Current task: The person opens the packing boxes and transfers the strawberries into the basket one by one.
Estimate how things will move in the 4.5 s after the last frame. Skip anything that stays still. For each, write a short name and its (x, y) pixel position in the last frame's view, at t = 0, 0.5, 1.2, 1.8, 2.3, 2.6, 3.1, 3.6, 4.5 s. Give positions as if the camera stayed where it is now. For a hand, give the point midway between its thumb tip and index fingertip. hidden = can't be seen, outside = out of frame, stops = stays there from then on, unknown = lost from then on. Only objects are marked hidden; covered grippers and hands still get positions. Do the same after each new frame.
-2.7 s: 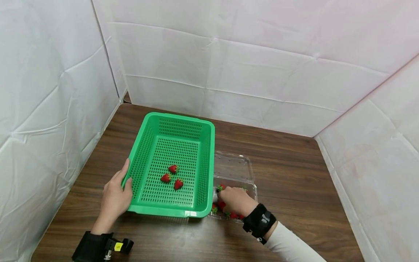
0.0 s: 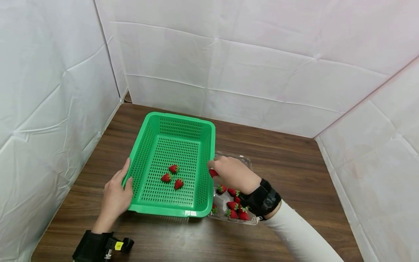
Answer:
red strawberry: (213, 173) (200, 171) (187, 171) hidden hidden hidden hidden (179, 180) (179, 180)
right hand: (215, 173) (200, 169) (188, 169) (183, 170) (183, 171) (180, 169) (180, 170) (180, 171) (191, 165)

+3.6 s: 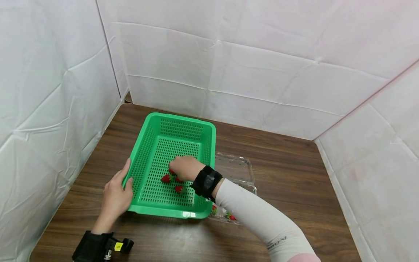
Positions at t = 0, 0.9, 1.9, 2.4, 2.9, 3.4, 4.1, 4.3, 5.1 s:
red strawberry: (213, 210) (213, 210) (213, 210) (213, 210) hidden hidden hidden hidden (225, 182)
right hand: (181, 172) (191, 166) (222, 187) (217, 200) (215, 207) (218, 208) (217, 207) (217, 206) (225, 182)

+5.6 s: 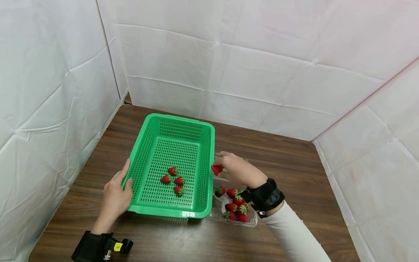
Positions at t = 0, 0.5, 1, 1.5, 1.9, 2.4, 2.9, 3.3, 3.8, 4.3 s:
red strawberry: (217, 170) (204, 166) (191, 162) (183, 166) (175, 164) hidden hidden hidden (172, 183) (172, 183)
right hand: (217, 172) (206, 169) (195, 166) (187, 169) (180, 168) (180, 172) (180, 174) (181, 175) (179, 175) (186, 168)

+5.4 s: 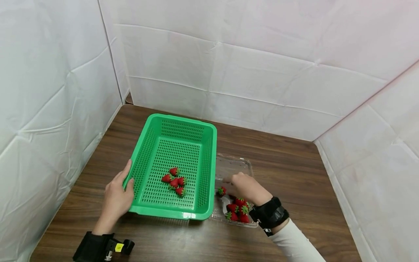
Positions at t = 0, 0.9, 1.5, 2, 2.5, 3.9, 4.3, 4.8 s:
red strawberry: (222, 191) (222, 194) (223, 194) (223, 193) (224, 180) (191, 167) (186, 167) (179, 169)
right hand: (225, 185) (220, 194) (220, 198) (224, 194) (222, 180) (189, 169) (185, 167) (180, 168)

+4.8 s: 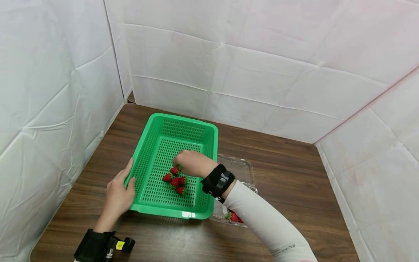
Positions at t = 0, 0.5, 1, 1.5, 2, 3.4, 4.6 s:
red strawberry: (180, 168) (175, 172) stops
right hand: (182, 167) (178, 172) (177, 177) (178, 176) (180, 168) (229, 207) (229, 212)

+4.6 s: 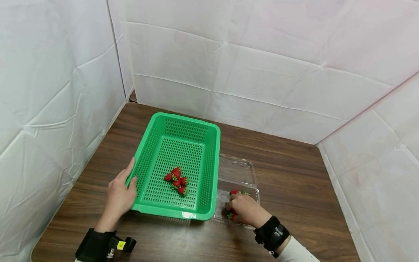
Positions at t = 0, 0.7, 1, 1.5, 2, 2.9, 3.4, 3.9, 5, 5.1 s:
red strawberry: (232, 216) (232, 216) (231, 214) (227, 201) (224, 185) (201, 174) (192, 173) (185, 174) (179, 179) (179, 179)
right hand: (231, 213) (232, 213) (231, 210) (227, 200) (221, 185) (201, 175) (193, 174) (185, 175) (183, 179) (182, 179)

